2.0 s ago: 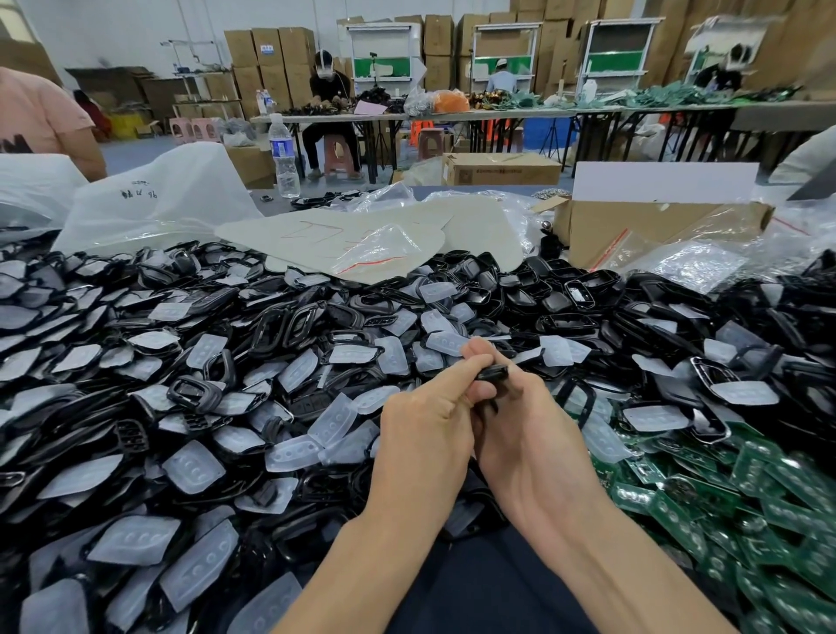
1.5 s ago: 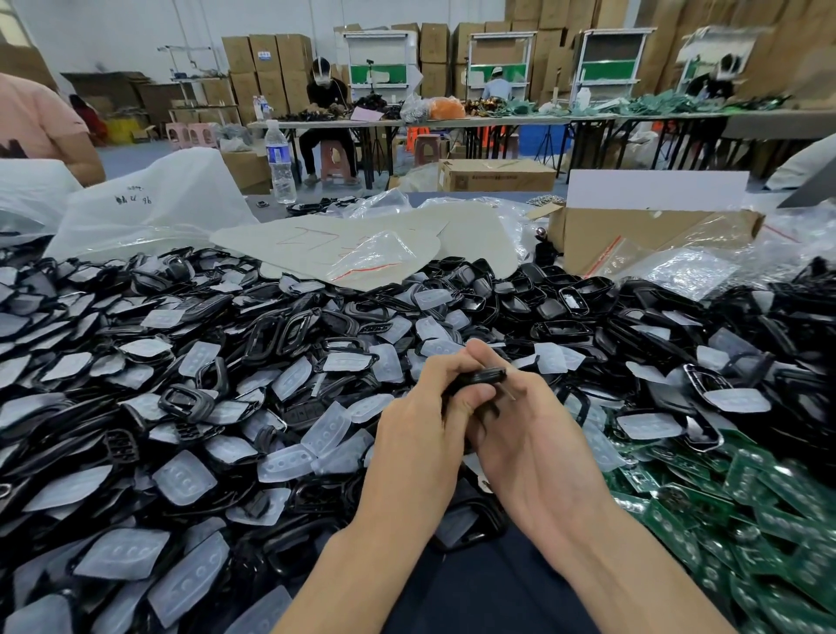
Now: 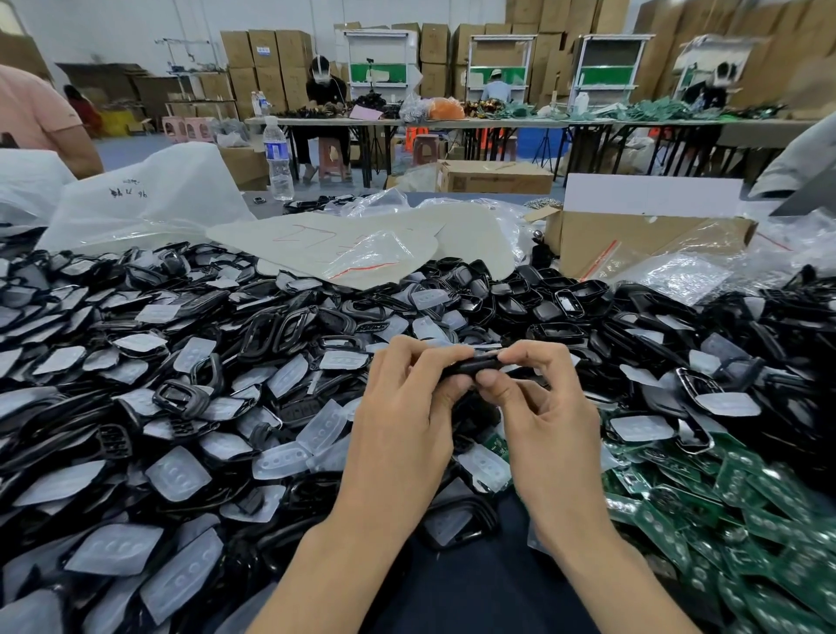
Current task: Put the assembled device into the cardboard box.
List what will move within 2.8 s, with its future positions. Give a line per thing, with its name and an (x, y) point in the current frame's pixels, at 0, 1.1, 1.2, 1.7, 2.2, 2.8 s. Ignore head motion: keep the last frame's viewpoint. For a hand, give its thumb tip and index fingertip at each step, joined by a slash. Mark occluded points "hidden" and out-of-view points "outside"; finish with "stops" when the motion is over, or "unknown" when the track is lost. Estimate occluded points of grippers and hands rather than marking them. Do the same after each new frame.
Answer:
assembled black key fob: (473, 363) (470, 382) (469, 383) (467, 385) (467, 384) (498, 381)
left hand: (456, 373)/(464, 343) (443, 390)/(454, 374) (441, 390)/(454, 376) (444, 391)/(453, 372) (441, 395)/(455, 375) (468, 383)/(496, 371)
right hand: (481, 365)/(498, 357) (483, 388)/(486, 385) (484, 389)/(485, 385) (477, 389)/(483, 386) (478, 389)/(481, 388) (529, 391)/(530, 367)

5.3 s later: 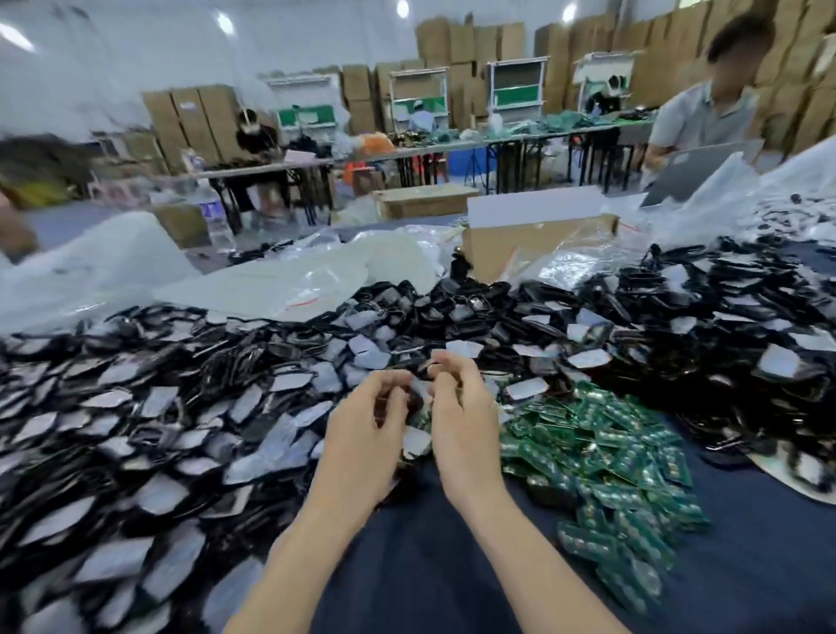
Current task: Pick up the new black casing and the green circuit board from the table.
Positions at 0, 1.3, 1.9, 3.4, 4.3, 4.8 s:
black shell half with translucent cover: hidden hidden hidden (177, 369) (199, 354) (359, 386)
left hand: (402, 389)/(420, 382) (148, 335)/(157, 335) (164, 357)/(159, 346) (160, 367)/(176, 371) (190, 347)/(201, 356) (354, 386)/(362, 375)
right hand: (443, 365)/(431, 347) (272, 327)/(262, 328) (227, 317)/(216, 319) (199, 373)/(194, 366) (227, 363)/(230, 335) (372, 382)/(367, 375)

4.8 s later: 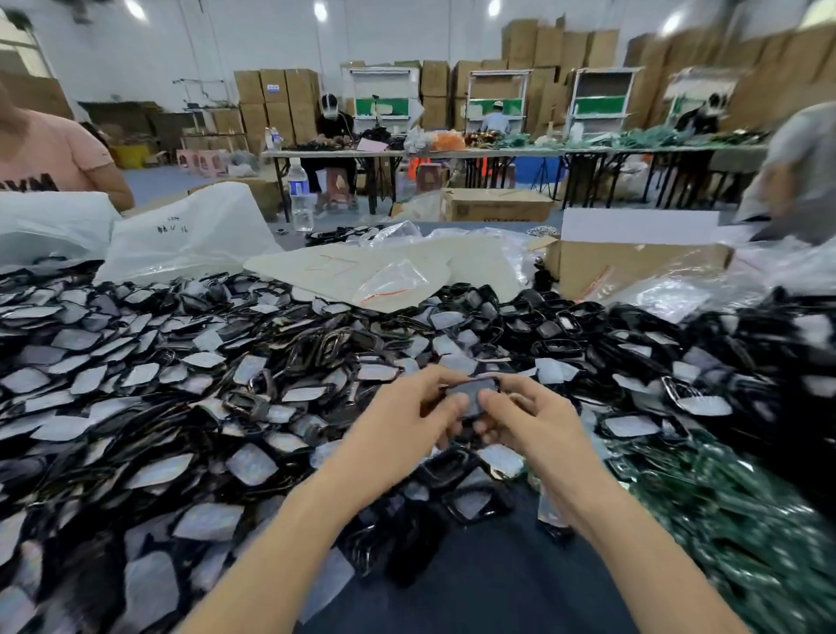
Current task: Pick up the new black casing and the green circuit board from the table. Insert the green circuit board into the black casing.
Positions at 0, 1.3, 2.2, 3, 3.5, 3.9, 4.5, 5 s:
black shell half with translucent cover: (470, 396) (509, 416) (504, 416) (508, 430) (523, 551) (515, 557) stops
left hand: (463, 395)/(476, 385) (487, 414)/(513, 399) (496, 414)/(514, 404) (497, 428)/(513, 417) (519, 536)/(524, 531) (564, 492)/(551, 475) (666, 490)/(656, 474) (487, 347)/(503, 348)
right hand: (480, 393)/(475, 385) (528, 409)/(522, 405) (520, 415)/(514, 406) (526, 420)/(517, 419) (603, 407)/(581, 396) (708, 387)/(690, 364) (692, 351)/(679, 334) (573, 334)/(570, 325)

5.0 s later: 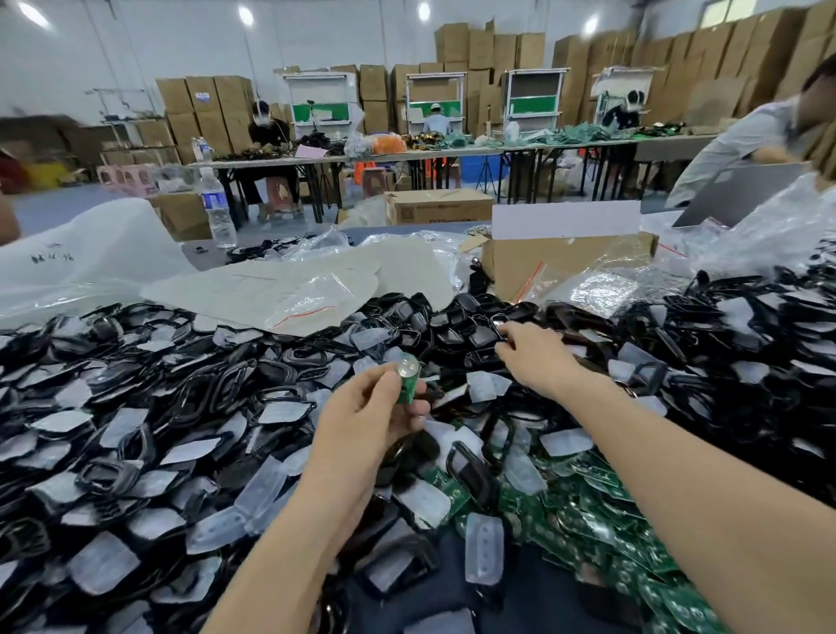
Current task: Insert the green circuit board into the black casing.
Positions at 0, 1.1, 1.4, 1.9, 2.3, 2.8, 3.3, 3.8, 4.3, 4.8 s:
green circuit board: (408, 380) (378, 401) (377, 401) (388, 392) (386, 397) (394, 403) (394, 404) (394, 403) (424, 386) (537, 352)
black casing half: hidden (456, 393) (447, 379) (418, 383) (405, 389) (401, 394) (401, 396) (395, 398) (421, 384) (536, 352)
left hand: (394, 373)/(413, 371) (368, 388)/(369, 377) (364, 390)/(376, 378) (374, 400)/(391, 382) (372, 394)/(374, 381) (379, 398)/(383, 382) (380, 400)/(384, 384) (382, 395)/(371, 381) (388, 388)/(387, 377) (428, 416)/(433, 421)
right hand: (501, 341)/(500, 330) (443, 385)/(438, 374) (427, 389)/(428, 390) (419, 399)/(416, 367) (418, 400)/(409, 374) (416, 404)/(405, 377) (411, 407)/(401, 380) (410, 402)/(401, 378) (426, 390)/(424, 377) (539, 345)/(514, 340)

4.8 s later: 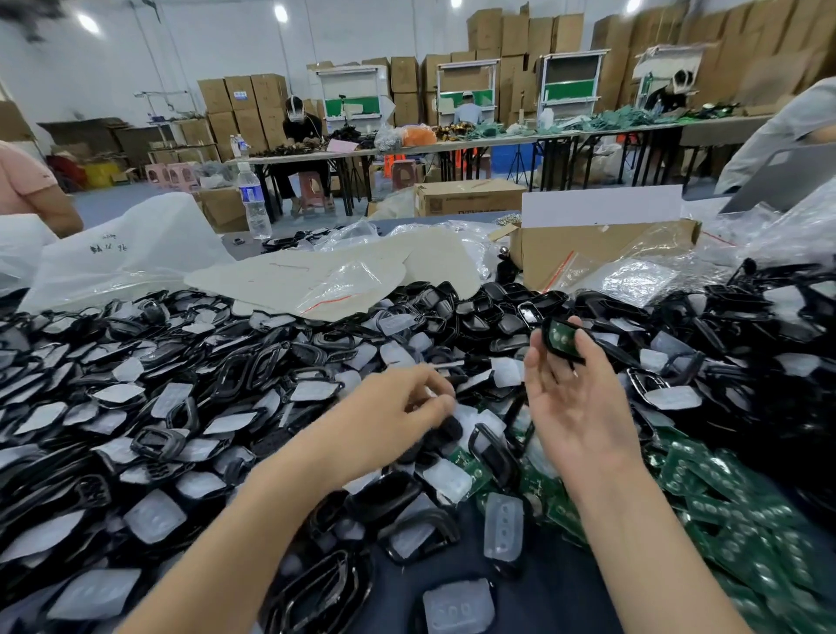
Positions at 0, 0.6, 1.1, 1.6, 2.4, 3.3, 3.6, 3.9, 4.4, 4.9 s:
black shell half with translucent cover: (457, 607) (461, 616) (444, 388) (457, 386) (449, 393) (449, 387) (432, 380) (425, 381) (424, 394) (422, 397)
green circuit board: (564, 339) (550, 374) (500, 412) (508, 379) (497, 387) (504, 382) (493, 390) (488, 392) stops
black casing half: (563, 339) (546, 372) (511, 388) (507, 374) (498, 382) (505, 378) (493, 385) (488, 386) stops
left hand: (452, 398)/(457, 404) (473, 617)/(456, 580) (443, 390)/(433, 396) (439, 392)/(454, 384) (449, 411)/(459, 389) (433, 385)/(450, 380) (412, 379)/(412, 359) (412, 380)/(413, 353) (427, 384)/(430, 359) (424, 388)/(444, 383)
right hand: (566, 331)/(541, 327) (545, 349)/(531, 334) (484, 356)/(464, 358) (473, 363)/(467, 368) (462, 373)/(461, 383) (463, 367)/(463, 385) (451, 377)/(451, 380) (445, 382)/(446, 382) (449, 382)/(446, 378) (443, 385)/(439, 384)

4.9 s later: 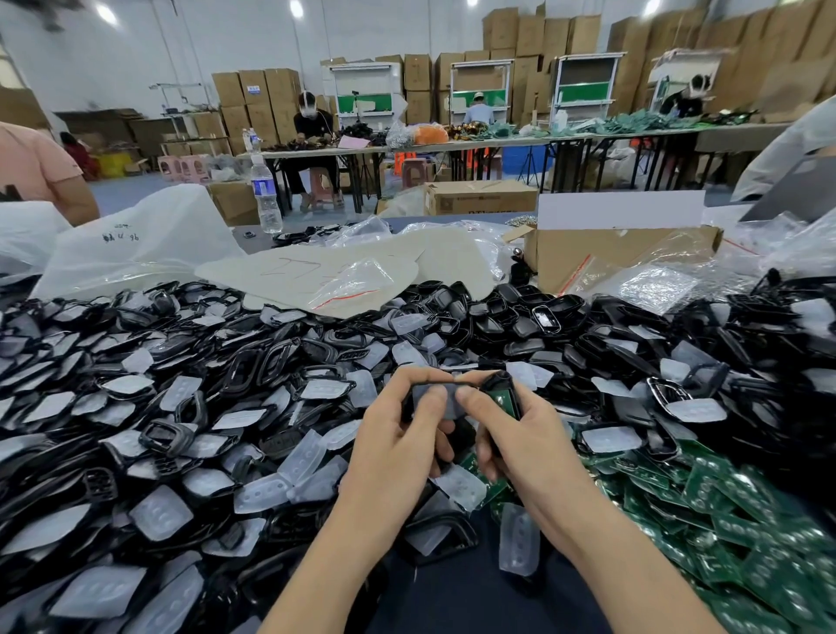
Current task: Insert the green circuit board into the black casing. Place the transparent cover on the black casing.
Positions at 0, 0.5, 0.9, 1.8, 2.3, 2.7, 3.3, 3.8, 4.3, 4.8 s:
black shell half with translucent cover: (439, 400) (450, 404) (444, 413) (421, 382) (413, 382) (418, 389) (436, 392) (439, 390) (436, 391) (453, 395)
green circuit board: (502, 399) (509, 398) (502, 404) (509, 386) (512, 383) (505, 386) (479, 400) (473, 403) (463, 411) (476, 400)
black casing half: (502, 393) (509, 393) (500, 398) (504, 385) (507, 385) (499, 389) (476, 401) (472, 404) (460, 415) (474, 403)
left hand: (440, 391)/(462, 387) (440, 408)/(463, 386) (453, 411)/(469, 389) (427, 381)/(435, 368) (426, 382)/(440, 381) (431, 385)/(436, 377) (444, 389)/(439, 384) (443, 388)/(438, 384) (437, 390)/(430, 387) (452, 402)/(457, 389)
right hand: (460, 388)/(456, 387) (472, 383)/(468, 382) (464, 393)/(455, 389) (480, 382)/(483, 362) (488, 370)/(462, 380) (481, 378)/(461, 374) (453, 405)/(445, 396) (449, 404)/(440, 397) (453, 401)/(426, 397) (458, 398)/(443, 406)

